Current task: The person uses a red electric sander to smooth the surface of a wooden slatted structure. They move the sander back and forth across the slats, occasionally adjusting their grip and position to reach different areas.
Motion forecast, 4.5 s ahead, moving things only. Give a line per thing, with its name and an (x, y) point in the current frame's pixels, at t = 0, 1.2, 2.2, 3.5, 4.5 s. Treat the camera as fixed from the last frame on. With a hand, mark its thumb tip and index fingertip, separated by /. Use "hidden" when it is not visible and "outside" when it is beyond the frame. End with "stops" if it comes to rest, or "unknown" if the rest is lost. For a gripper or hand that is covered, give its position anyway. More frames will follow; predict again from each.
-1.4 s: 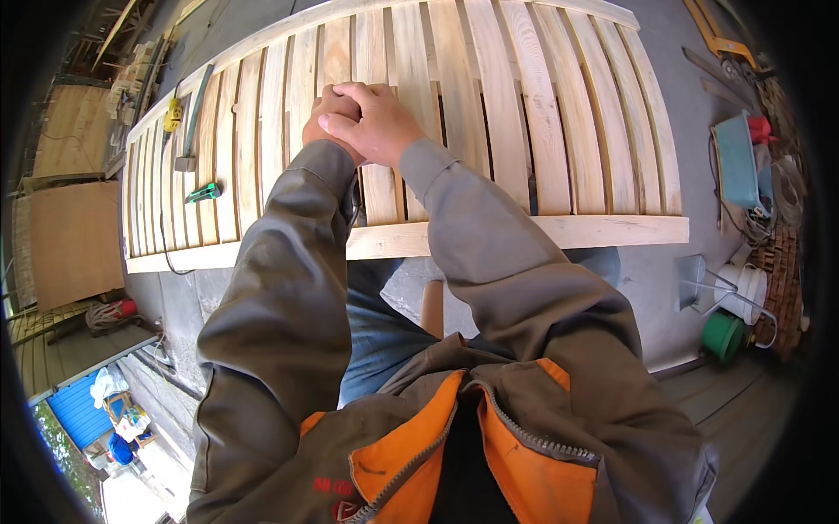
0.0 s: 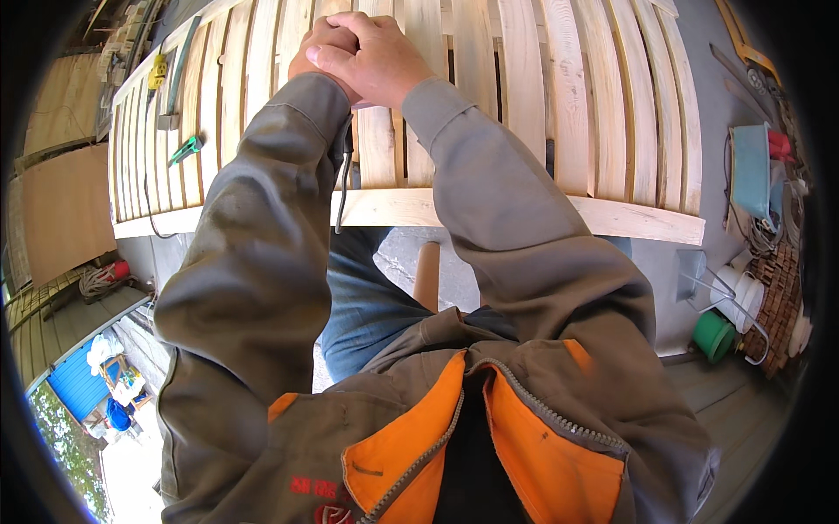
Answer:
red electric sander: (354, 89) (367, 38) hidden (420, 62) (424, 72)
left hand: (378, 70)/(370, 38) (379, 12)/outside (382, 157)/(375, 121) (431, 35)/(430, 8) (447, 55)/(434, 18)
right hand: (312, 56)/(335, 23) outside (316, 162)/(334, 111) (374, 9)/outside (392, 21)/outside

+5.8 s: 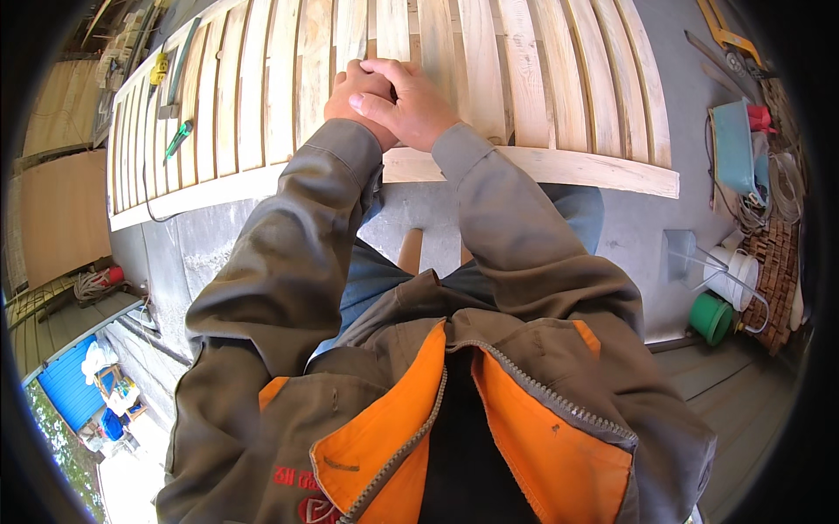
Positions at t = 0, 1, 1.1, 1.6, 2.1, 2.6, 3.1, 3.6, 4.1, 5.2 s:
left hand: (407, 116)/(401, 84) (411, 114)/(408, 102) (409, 114)/(408, 102) (411, 114)/(410, 99) (416, 100)/(411, 78) (412, 105)/(411, 82) (413, 79)/(406, 57) (410, 98)/(401, 75) (410, 106)/(407, 80) (411, 114)/(408, 91)
right hand: (352, 103)/(366, 65) (368, 114)/(380, 74) (366, 115)/(379, 75) (367, 118)/(377, 76) (361, 117)/(372, 69) (360, 101)/(373, 59) (362, 79)/(373, 42) (359, 88)/(373, 51) (355, 98)/(371, 60) (357, 109)/(370, 66)

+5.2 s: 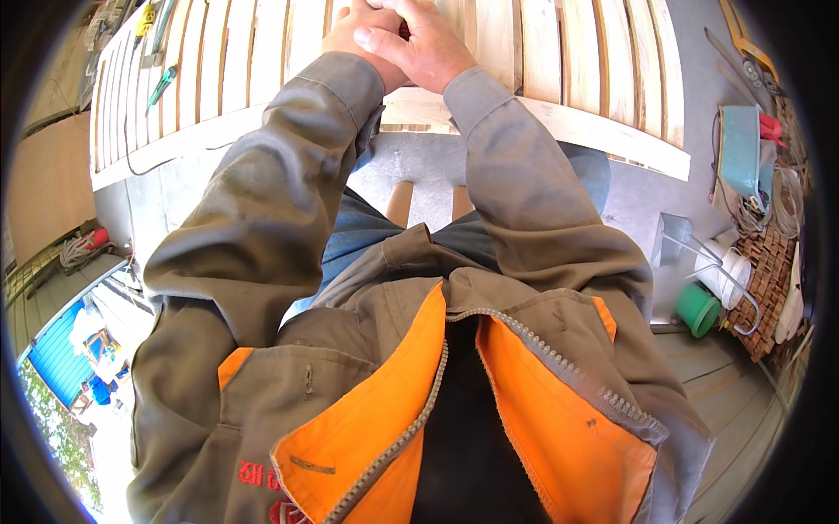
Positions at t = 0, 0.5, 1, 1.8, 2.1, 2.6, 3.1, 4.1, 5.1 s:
red electric sander: hidden (403, 65) (396, 35) (382, 58) (372, 60) (363, 75) (359, 69) (344, 85) hidden
left hand: (413, 54)/(411, 30) (413, 41)/(410, 15) (408, 21)/outside (396, 29)/(397, 14) (390, 36)/(392, 13) (371, 53)/(375, 26) (374, 38)/(375, 22) (356, 56)/(353, 36) (365, 53)/(361, 40)
right hand: (353, 41)/(372, 0) (357, 23)/outside outside (347, 19)/outside (345, 19)/outside (334, 32)/(358, 3) (324, 25)/outside (303, 52)/(323, 16) (314, 51)/(325, 18)

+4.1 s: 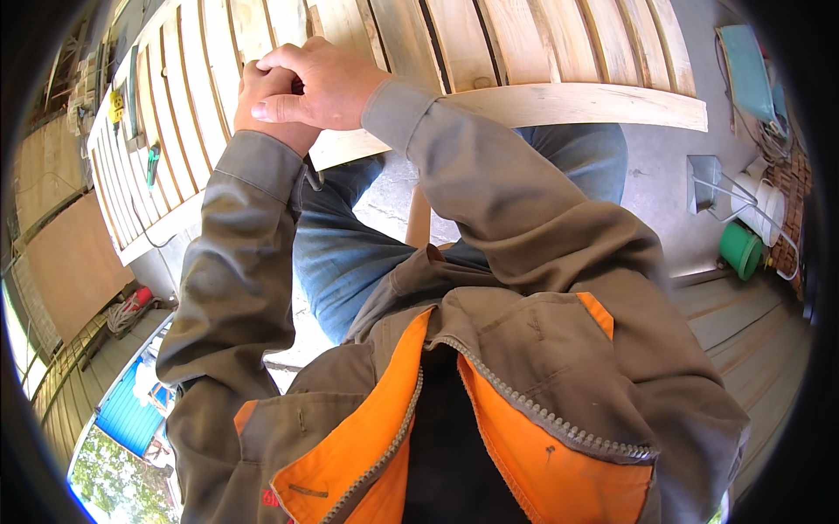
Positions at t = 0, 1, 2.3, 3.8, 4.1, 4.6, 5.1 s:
red electric sander: (316, 128) hidden hidden (355, 102) (352, 75) (264, 110) (260, 92)
left hand: (319, 92)/(309, 72) (323, 89)/(316, 77) (347, 77)/(339, 61) (362, 74)/(350, 50) (343, 53)/(329, 31) (219, 109)/(221, 90) (240, 96)/(228, 76)
right hand: (257, 118)/(267, 68) (267, 113)/(269, 69) (287, 95)/(292, 50) (293, 79)/(303, 36) (323, 26)/outside (532, 88)/(531, 50) (505, 128)/(510, 101)

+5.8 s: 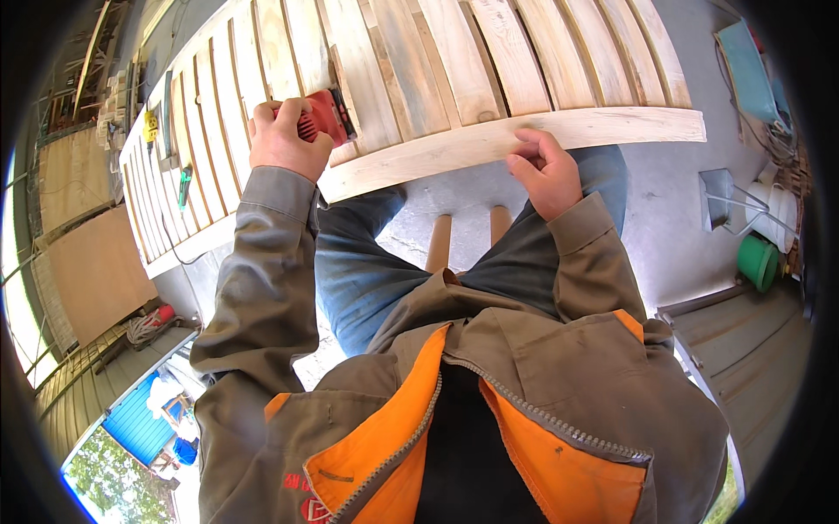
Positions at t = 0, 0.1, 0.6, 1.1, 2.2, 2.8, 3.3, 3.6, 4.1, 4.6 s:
red electric sander: (319, 121) (319, 120) (321, 134) (321, 110) (320, 117) (330, 154) (326, 152) (324, 152) (319, 150) (327, 149)
left hand: (314, 136)/(306, 106) (314, 136)/(306, 107) (312, 148)/(309, 121) (313, 127)/(305, 99) (310, 119)/(301, 97) (332, 124)/(314, 92) (332, 129)/(319, 99) (325, 131)/(312, 100) (323, 115)/(309, 82) (342, 107)/(318, 73)
right hand: (509, 159)/(513, 135) (509, 159)/(514, 135) (513, 156)/(514, 135) (514, 154)/(515, 133) (504, 159)/(505, 138) (262, 140)/(275, 88) (266, 146)/(275, 104) (266, 151)/(272, 116) (258, 130)/(264, 93) (265, 119)/(273, 80)

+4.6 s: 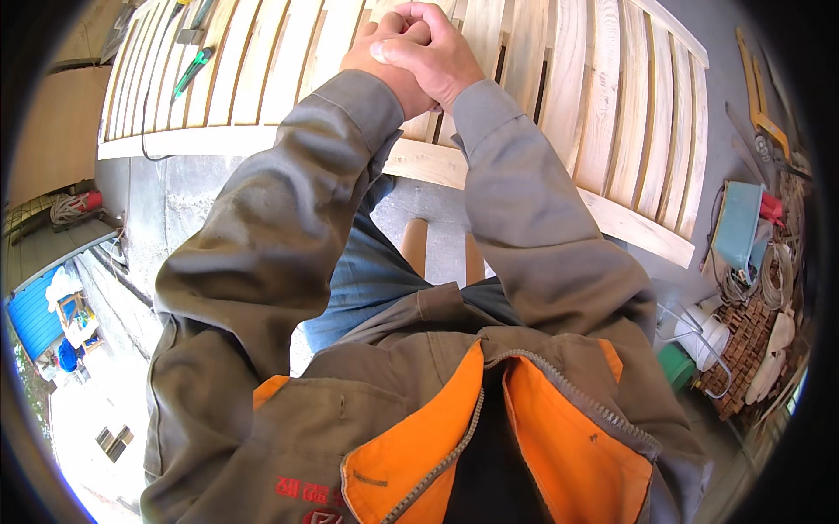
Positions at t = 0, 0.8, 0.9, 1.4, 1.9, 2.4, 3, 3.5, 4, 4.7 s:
red electric sander: (405, 120) (421, 127) (421, 123) (425, 101) (424, 31) (428, 17) (417, 112) (421, 59) (424, 16) outside
left hand: (437, 88)/(436, 42) (433, 109)/(437, 61) (435, 120)/(438, 75) (426, 78)/(432, 44) (445, 19)/outside (466, 3)/outside (429, 86)/(427, 52) (421, 87)/(421, 46) outside outside
right hand: (375, 53)/(393, 18) (374, 73)/(390, 37) (378, 87)/(394, 48) (370, 51)/(388, 18) outside outside (365, 60)/(381, 25) (365, 61)/(383, 27) outside outside

